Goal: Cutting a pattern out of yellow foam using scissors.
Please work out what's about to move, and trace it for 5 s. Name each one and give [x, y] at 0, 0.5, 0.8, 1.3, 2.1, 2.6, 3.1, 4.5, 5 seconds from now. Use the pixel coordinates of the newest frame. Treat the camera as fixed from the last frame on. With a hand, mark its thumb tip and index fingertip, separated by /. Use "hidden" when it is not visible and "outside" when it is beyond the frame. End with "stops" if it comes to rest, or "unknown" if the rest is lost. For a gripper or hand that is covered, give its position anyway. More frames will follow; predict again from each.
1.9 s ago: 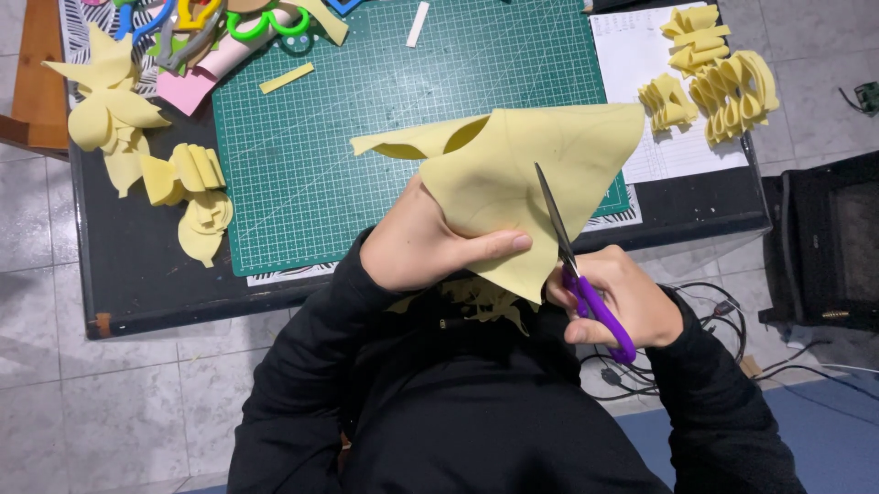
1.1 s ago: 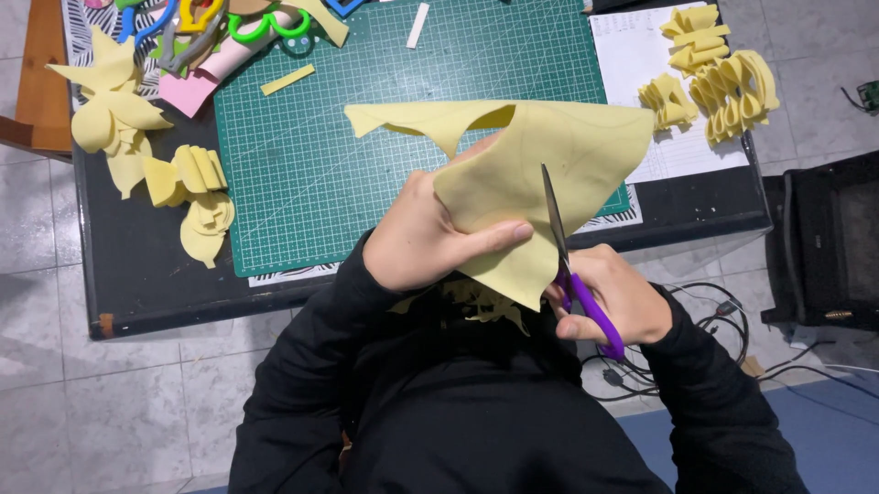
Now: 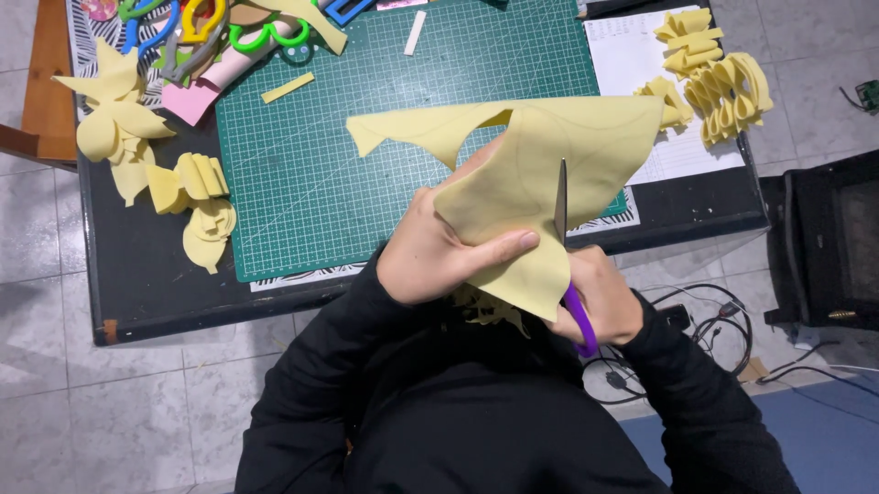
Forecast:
yellow foam sheet: [533, 178] [528, 167] [524, 155] [528, 152] [520, 171] [500, 148] [509, 167] [506, 172] [500, 174]
purple-handled scissors: [566, 261] [551, 251] [560, 211] [560, 212] [549, 204] [558, 192] [564, 186] [564, 191] [564, 200]
left hand: [532, 244]/[519, 141] [513, 203]/[510, 110] [510, 202]/[479, 114] [513, 206]/[479, 124] [478, 204]/[495, 145] [538, 182]/[515, 151] [548, 188]/[525, 163] [528, 191]/[515, 165] [524, 195]/[510, 164]
right hand: [542, 313]/[538, 287] [526, 298]/[525, 275] [522, 283]/[517, 255] [521, 271]/[518, 248] [577, 325]/[573, 306] [568, 329]/[567, 312] [573, 325]/[572, 312] stops

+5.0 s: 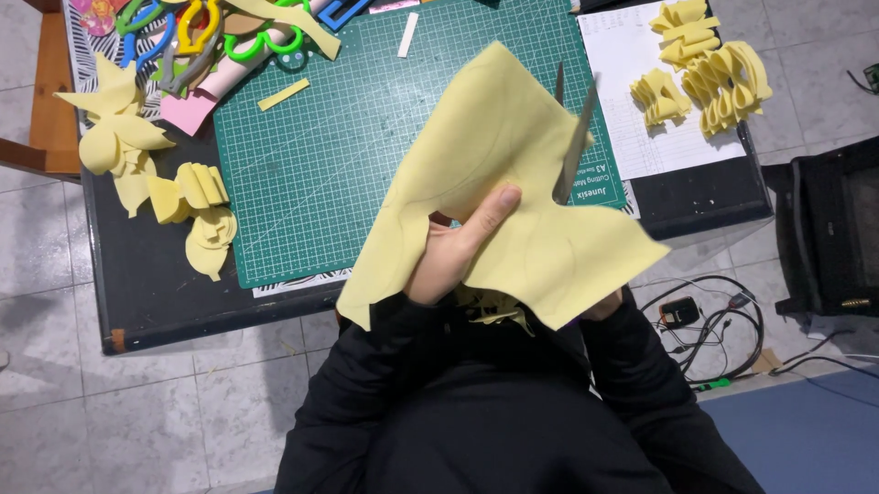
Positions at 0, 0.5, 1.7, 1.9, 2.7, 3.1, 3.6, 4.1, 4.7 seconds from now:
yellow foam sheet: [489, 176] [481, 179] [470, 192] [468, 196] [467, 197] [463, 200] [470, 207] [479, 203] [480, 189]
purple-handled scissors: [562, 196] [560, 203] [558, 219] [558, 222] [564, 229] stops
left hand: [513, 197]/[500, 165] [508, 203]/[501, 178] [501, 222]/[486, 158] [499, 221]/[471, 123] [530, 223]/[496, 174] [523, 229]/[495, 181] [511, 237]/[510, 145] [511, 233]/[511, 205] [486, 226]/[479, 185]
right hand: [571, 317]/[577, 314] [568, 317]/[575, 317] [528, 260]/[545, 271] [525, 264]/[543, 270] [526, 275]/[545, 271] [532, 280]/[553, 281] [537, 285]/[538, 275] [531, 270]/[552, 282] [531, 279]/[548, 277]

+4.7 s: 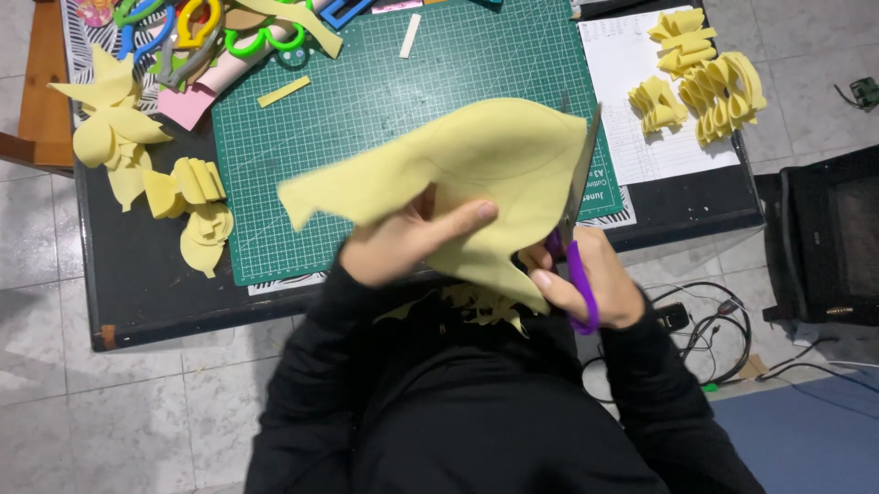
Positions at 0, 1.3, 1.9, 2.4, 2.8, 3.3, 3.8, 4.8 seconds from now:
yellow foam sheet: [481, 181] [470, 189] [466, 168] [443, 155] [448, 159] [455, 156] stops
purple-handled scissors: [566, 228] [569, 247] [529, 247] [528, 256] [526, 263] stops
left hand: [486, 218]/[479, 178] [407, 127]/[451, 107] [526, 202]/[494, 213] [478, 225]/[476, 190] [488, 234]/[485, 237] [499, 229]/[484, 231] [508, 232]/[490, 237] [506, 232]/[486, 243]
right hand: [529, 273]/[545, 272] [573, 312]/[572, 307] [488, 300]/[511, 295] [524, 333]/[537, 305] [531, 341]/[544, 314] [522, 342]/[545, 312] [517, 337]/[524, 315] [520, 336]/[526, 314]

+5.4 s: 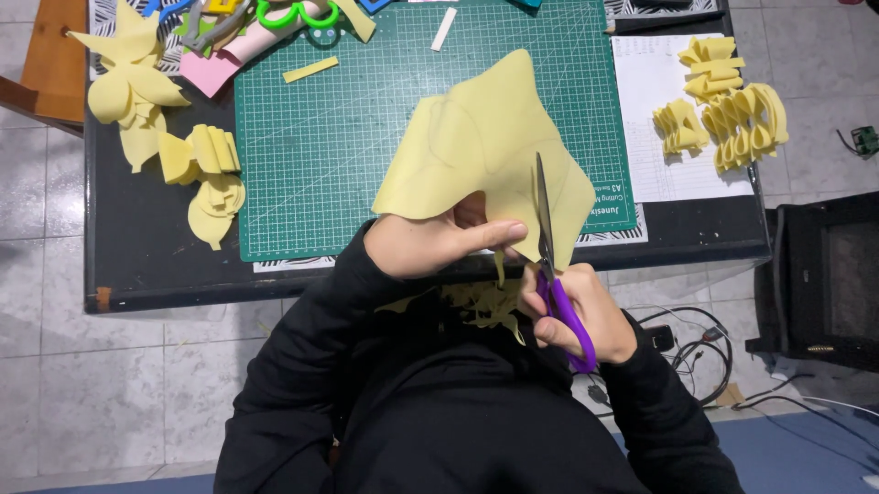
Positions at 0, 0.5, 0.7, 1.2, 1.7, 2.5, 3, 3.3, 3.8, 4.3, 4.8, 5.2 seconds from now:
yellow foam sheet: [490, 155] [489, 155] [474, 134] [492, 162] [497, 169] [506, 172] [504, 176] [509, 176] [512, 179] [513, 185] [509, 182] [480, 171]
purple-handled scissors: [547, 262] [544, 256] [538, 261] [545, 259] [547, 260] [552, 264] [554, 269] [557, 271] [554, 266] [554, 266] [558, 264] [568, 286]
left hand: [512, 233]/[510, 218] [515, 225]/[509, 133] [502, 202]/[482, 101] [516, 233]/[508, 139] [520, 235]/[510, 144] [518, 239]/[516, 150] [519, 244]/[514, 149] [518, 241]/[516, 147] [517, 246]/[513, 143] [521, 258]/[524, 148] [520, 258]/[529, 156] [492, 234]/[492, 205]
right hand: [532, 332]/[542, 316] [546, 331]/[538, 308] [553, 331]/[524, 324] [558, 326]/[537, 320] [552, 332]/[552, 325] [552, 336]/[554, 311] [551, 342]/[575, 322] [552, 341]/[574, 321] [550, 338]/[565, 311] [565, 341]/[569, 305] [558, 337]/[584, 309] [581, 367]/[600, 318]

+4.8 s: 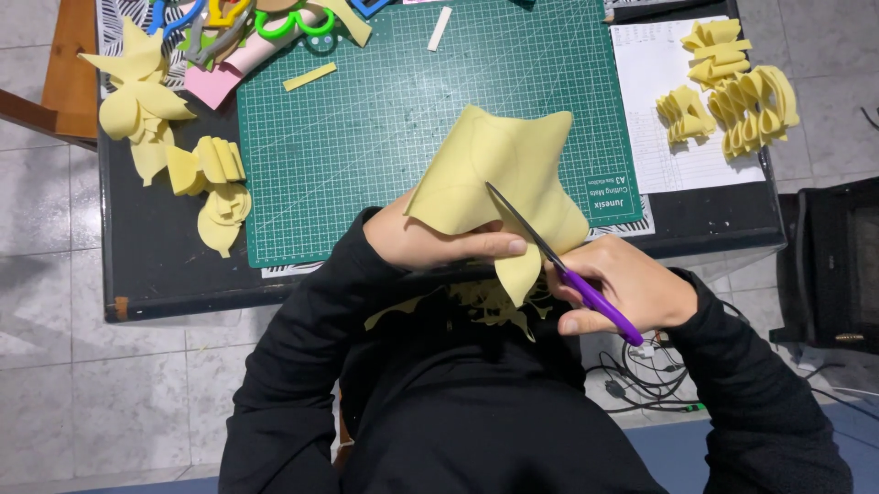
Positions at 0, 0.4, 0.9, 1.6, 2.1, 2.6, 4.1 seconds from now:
yellow foam sheet: [500, 181] [472, 172] [456, 196] [478, 236] [491, 191] [496, 181] [517, 210]
purple-handled scissors: [556, 261] [569, 282] [602, 202] [613, 189] [539, 256] [565, 278] [538, 270]
left hand: [513, 257]/[520, 154] [486, 233]/[487, 204] [514, 220]/[514, 221] [439, 233]/[471, 195] [493, 193]/[504, 176] [495, 211]/[482, 161] [521, 251]/[498, 190]
right hand: [557, 333]/[585, 305] [584, 363]/[603, 313] [551, 236]/[537, 216] [556, 226]/[562, 229] [490, 255]/[511, 224] [551, 337]/[538, 320] [516, 328]/[505, 321]

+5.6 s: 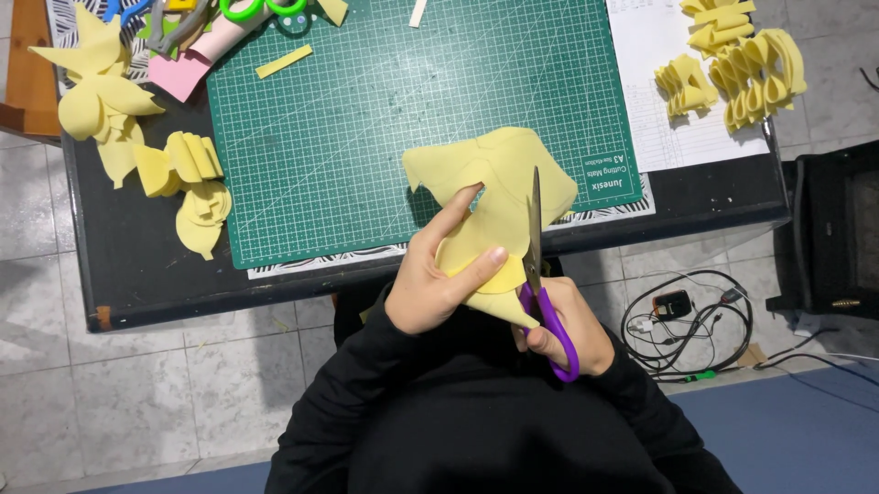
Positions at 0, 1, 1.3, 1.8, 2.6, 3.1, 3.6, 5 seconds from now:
right hand: [531, 339]/[529, 340] [524, 340]/[512, 224] [521, 342]/[512, 222] [513, 332]/[522, 321] [528, 334]/[523, 327] [526, 344]/[533, 325] [537, 340]/[537, 319] [531, 347]/[544, 324]

